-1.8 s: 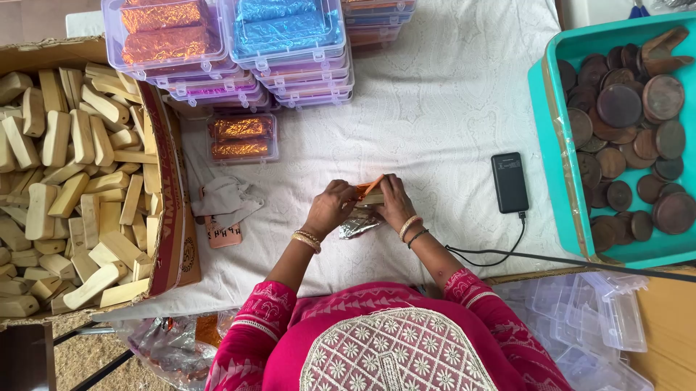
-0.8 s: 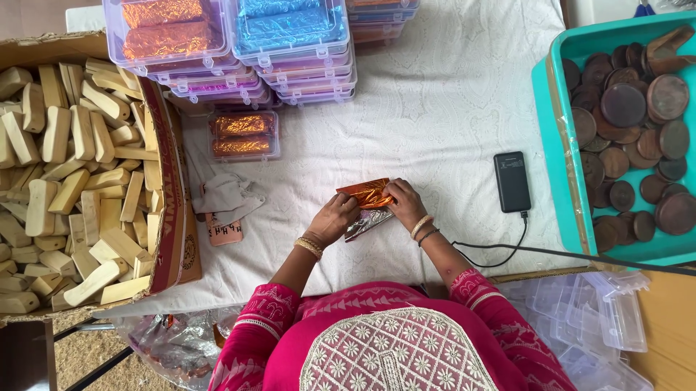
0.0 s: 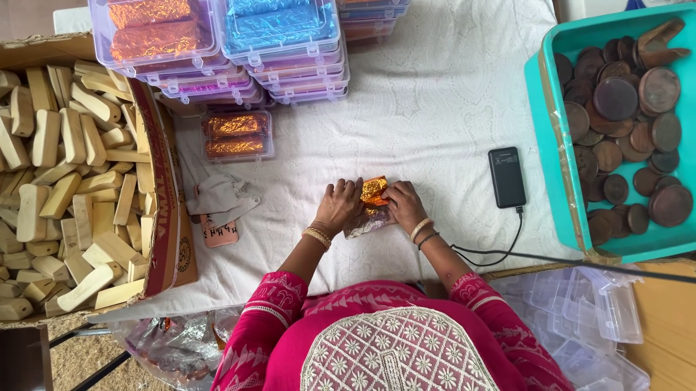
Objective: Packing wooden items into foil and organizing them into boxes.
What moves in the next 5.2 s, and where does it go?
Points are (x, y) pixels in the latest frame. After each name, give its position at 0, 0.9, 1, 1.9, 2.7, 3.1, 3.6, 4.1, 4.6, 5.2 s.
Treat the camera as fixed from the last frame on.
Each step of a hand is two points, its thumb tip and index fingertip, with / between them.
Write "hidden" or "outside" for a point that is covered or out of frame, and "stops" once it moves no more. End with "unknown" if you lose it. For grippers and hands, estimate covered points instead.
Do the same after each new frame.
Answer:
left hand: (362, 200)/(360, 177) (362, 204)/(363, 181) (363, 205)/(362, 181) (359, 204)/(363, 183) (348, 211)/(350, 193) (361, 223)/(352, 193) (359, 210)/(353, 194) (346, 192)/(338, 195) (346, 188)/(338, 189) (342, 187)/(347, 184)
right hand: (389, 203)/(385, 196) (378, 218)/(373, 187) (379, 212)/(371, 194) (379, 198)/(374, 190) (371, 197)/(379, 194) (382, 190)/(379, 186) (374, 191)/(378, 186) (371, 191)/(379, 185) (375, 182)/(375, 173) (371, 179)/(369, 177)

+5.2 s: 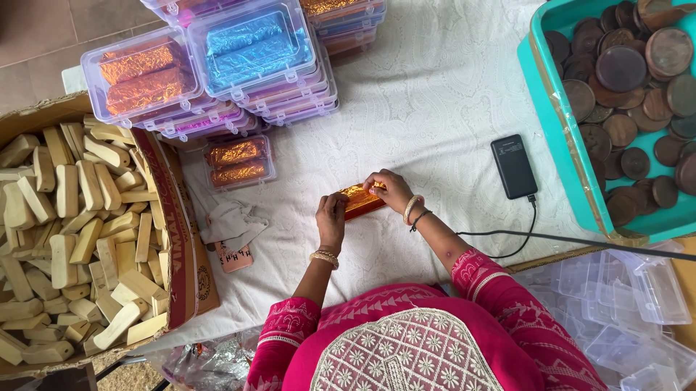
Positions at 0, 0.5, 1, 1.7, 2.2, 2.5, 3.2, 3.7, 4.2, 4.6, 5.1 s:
orange foil-wrapped wooden bundle: (360, 200) (365, 200) (373, 204) (373, 201) (374, 148) (375, 130) (369, 129) (365, 151) stops
white wiping cloth: (233, 223) (233, 223) (233, 223) (233, 223) (233, 223) (233, 223) (233, 223) (233, 223) (233, 223) (237, 229) (361, 243)
left hand: (342, 202)/(346, 198) (370, 216)/(365, 195) (368, 220)/(364, 195) (368, 216)/(364, 192) (365, 164)/(354, 144) (364, 148)/(355, 127) (362, 153)/(343, 120) (353, 236)/(341, 212) (332, 293)/(332, 275) (260, 254)/(254, 241) (348, 281)/(350, 254)
right hand: (369, 190)/(367, 189) (373, 192)/(370, 190) (377, 195)/(378, 193) (382, 213)/(372, 190) (380, 159)/(382, 136) (379, 141)/(382, 120) (390, 157)/(407, 131) (406, 235)/(402, 217) (420, 252)/(417, 235) (417, 248)/(414, 233) (377, 245)/(380, 216)

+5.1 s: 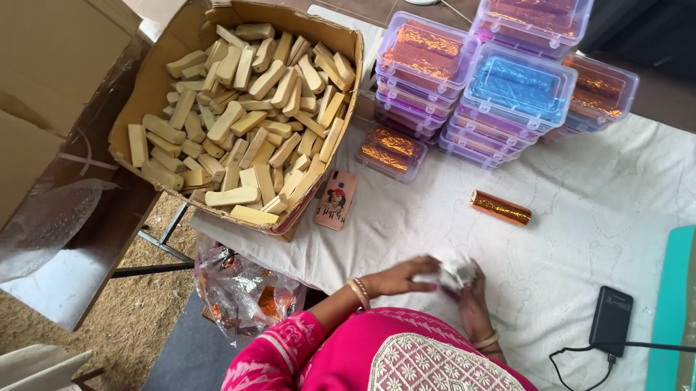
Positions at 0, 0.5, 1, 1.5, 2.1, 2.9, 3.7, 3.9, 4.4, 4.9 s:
white wiping cloth: (454, 270) (458, 293) (441, 301) (451, 269) (447, 292) (467, 280) (486, 309) (485, 308) (483, 307) (479, 312)
pale wooden block: hidden hidden (229, 179) (425, 249) (448, 276) (456, 264) (463, 233) stops
left hand: (437, 291)/(444, 272) (306, 197)/(306, 191) (267, 189)/(245, 176) (424, 255)/(424, 234) (452, 289)/(471, 273) (453, 266)/(465, 252) (434, 232)/(436, 221) (380, 204)/(386, 199) (233, 152)/(227, 147) (224, 137)/(209, 128)
right hand: (467, 282)/(477, 262) (469, 289)/(459, 284) (462, 294)/(452, 285) (479, 273)/(465, 255) (443, 305)/(436, 286) (453, 283)/(455, 282) (478, 306)/(488, 301) (479, 303)/(488, 299) (477, 302)/(488, 298) (473, 308)/(484, 302)

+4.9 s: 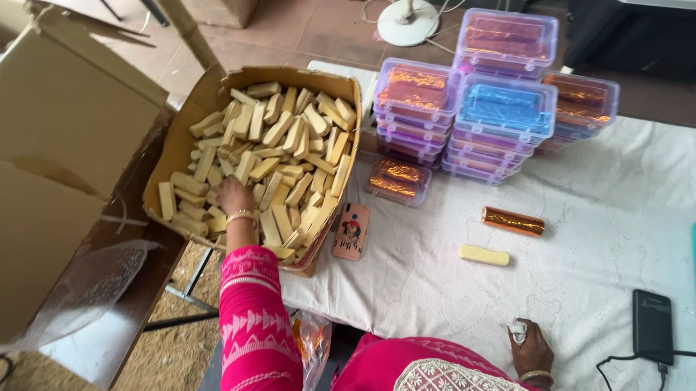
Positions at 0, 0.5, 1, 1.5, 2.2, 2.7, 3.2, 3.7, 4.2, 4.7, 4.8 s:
white wiping cloth: (518, 330) (509, 319) (458, 305) (480, 323) (484, 319) (517, 305) (521, 316) (522, 317) (522, 319) (452, 289) (420, 261)
pale wooden block: (229, 185) (249, 188) (459, 306) (489, 319) (490, 310) (499, 274) (494, 242) stops
left hand: (246, 184)/(233, 178) (245, 208)/(235, 189) (467, 317)/(478, 300) (494, 330)/(503, 311) (499, 319)/(508, 305) (490, 282)/(494, 265) (482, 253)/(484, 235) (480, 254)/(484, 233) (446, 294)/(443, 267) (451, 303)/(455, 293) (421, 276)/(424, 264)
right hand: (510, 326)/(521, 319) (509, 319)/(518, 313) (466, 319)/(470, 284) (493, 345)/(494, 325) (496, 335)/(491, 319) (538, 304)/(519, 316) (534, 315)/(526, 333) (534, 315)/(529, 332) (524, 315)/(523, 328) (473, 310)/(464, 289) (474, 315)/(470, 296)

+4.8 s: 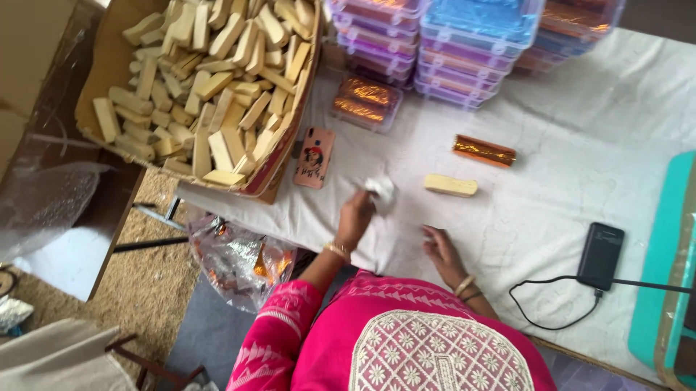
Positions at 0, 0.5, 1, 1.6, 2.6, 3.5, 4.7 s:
white wiping cloth: (380, 192) (339, 132) stops
left hand: (374, 206)/(377, 193) (275, 217)/(274, 211) (262, 255)/(260, 247) (257, 240)/(240, 218) (217, 234)/(216, 226) (236, 249)/(238, 247) (275, 262)/(274, 261)
right hand: (423, 244)/(423, 227) (432, 248)/(434, 236) stops

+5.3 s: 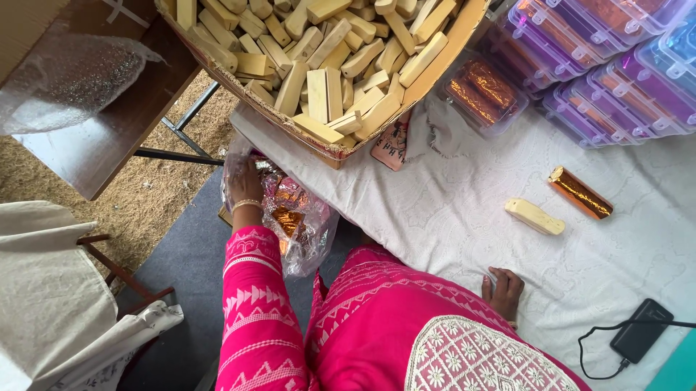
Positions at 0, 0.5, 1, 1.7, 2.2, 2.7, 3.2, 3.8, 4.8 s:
orange and silver foil sheet: hidden hidden hidden (267, 201) (268, 187) (360, 211) (446, 232) (459, 237) (466, 237)
left hand: (249, 177)/(251, 157) (261, 201)/(270, 187) (269, 194)/(276, 184) (279, 232)/(285, 222) (244, 188)/(248, 186) (395, 255)/(393, 252) (334, 203)/(330, 197) (294, 235)/(280, 224) (277, 213)/(270, 209)
right hand: (486, 277)/(491, 270) (484, 278)/(490, 270) (483, 277)/(488, 270) (485, 274)/(490, 268) (486, 276)/(491, 268) (456, 260)/(484, 226) (482, 247)/(481, 243) (490, 259)/(489, 256) (499, 261)/(499, 256)

